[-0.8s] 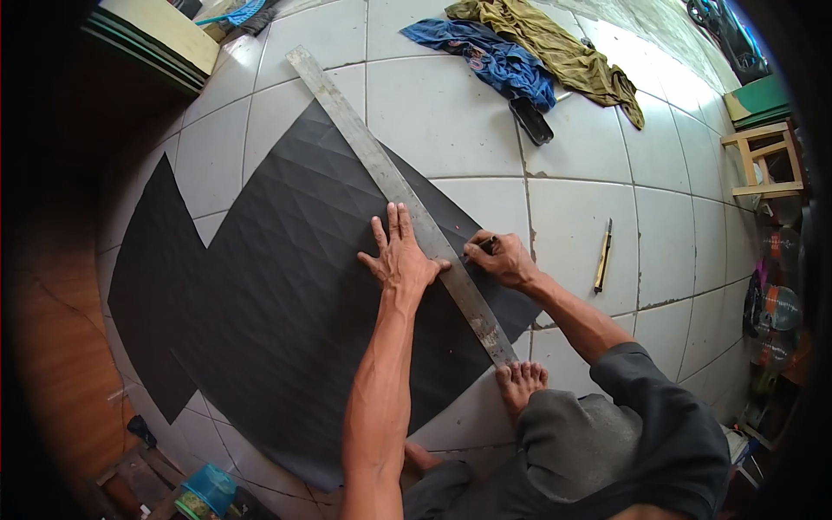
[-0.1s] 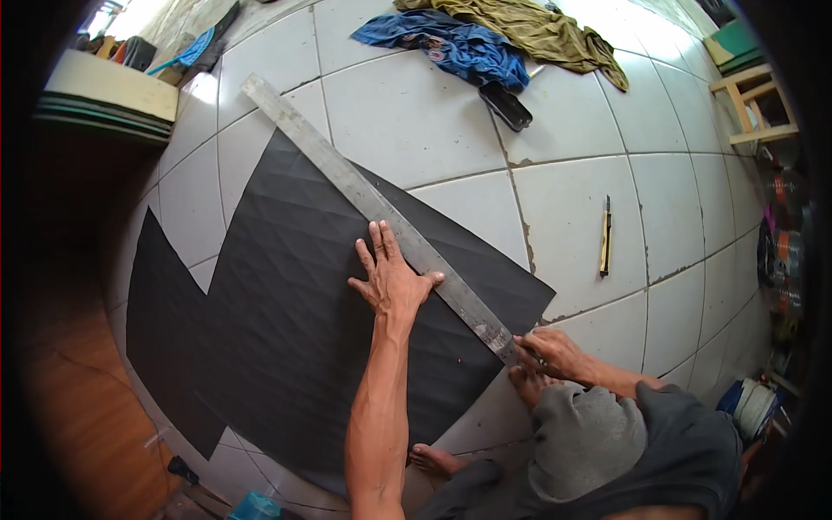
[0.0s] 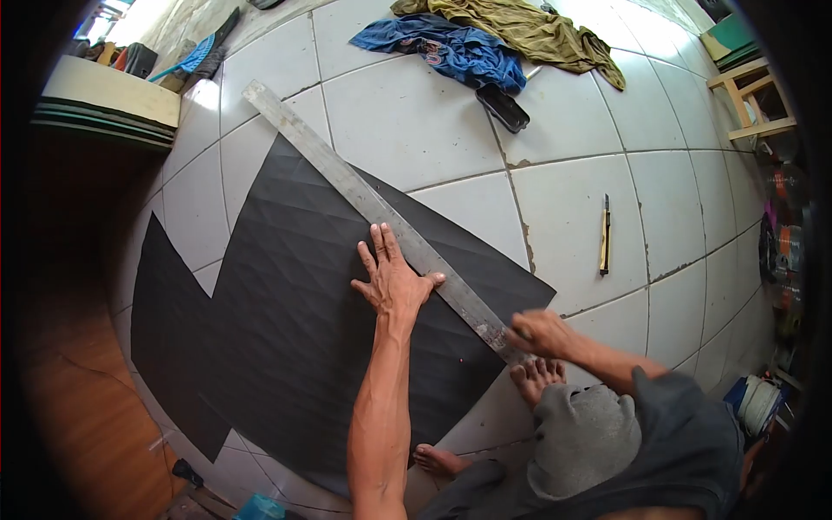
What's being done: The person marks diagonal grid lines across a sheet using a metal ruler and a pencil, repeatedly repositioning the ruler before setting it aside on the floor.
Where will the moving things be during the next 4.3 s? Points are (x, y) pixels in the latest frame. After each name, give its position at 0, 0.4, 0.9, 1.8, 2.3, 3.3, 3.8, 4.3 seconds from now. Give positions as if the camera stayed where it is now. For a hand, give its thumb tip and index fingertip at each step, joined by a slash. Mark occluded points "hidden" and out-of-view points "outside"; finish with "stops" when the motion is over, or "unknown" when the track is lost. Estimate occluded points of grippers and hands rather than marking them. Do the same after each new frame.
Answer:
dark pencil: (517, 333) (408, 212) (524, 324) (518, 297) (505, 299) (498, 307) (506, 304) (455, 253)
left hand: (442, 277)/(383, 226) (443, 278)/(382, 226) (439, 282)/(398, 259) (410, 351)/(394, 331) (409, 351)/(393, 331) (431, 307)/(409, 286) (436, 294)/(413, 264) (474, 313)/(423, 258)
right hand: (508, 334)/(522, 330) (400, 219)/(409, 211) (508, 360)/(512, 337) (499, 328)/(507, 307) (487, 339)/(496, 307) (483, 346)/(489, 315) (491, 341)/(495, 304) (443, 255)/(448, 245)

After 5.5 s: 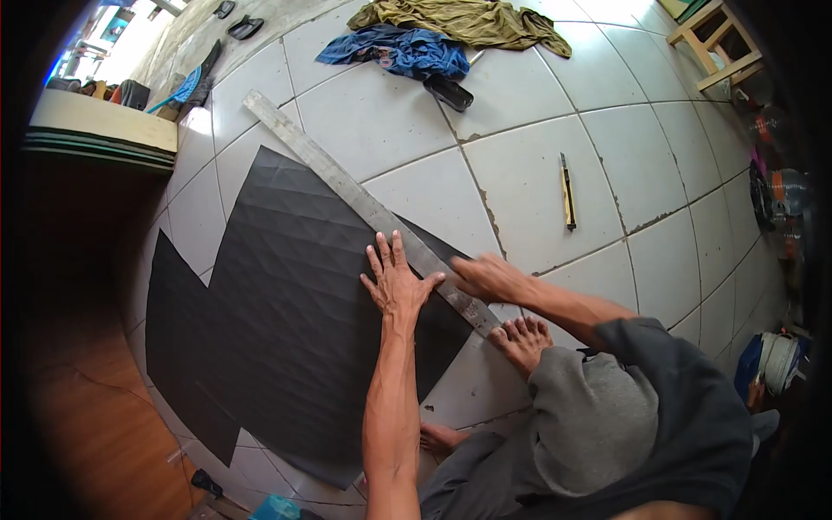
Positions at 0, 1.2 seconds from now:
long metal ruler: (373, 212) (353, 206)
dark pencil: (464, 270) (455, 255)
left hand: (444, 276)/(394, 232) (393, 401)/(364, 390)
right hand: (455, 281)/(466, 275) (441, 295)/(448, 257)

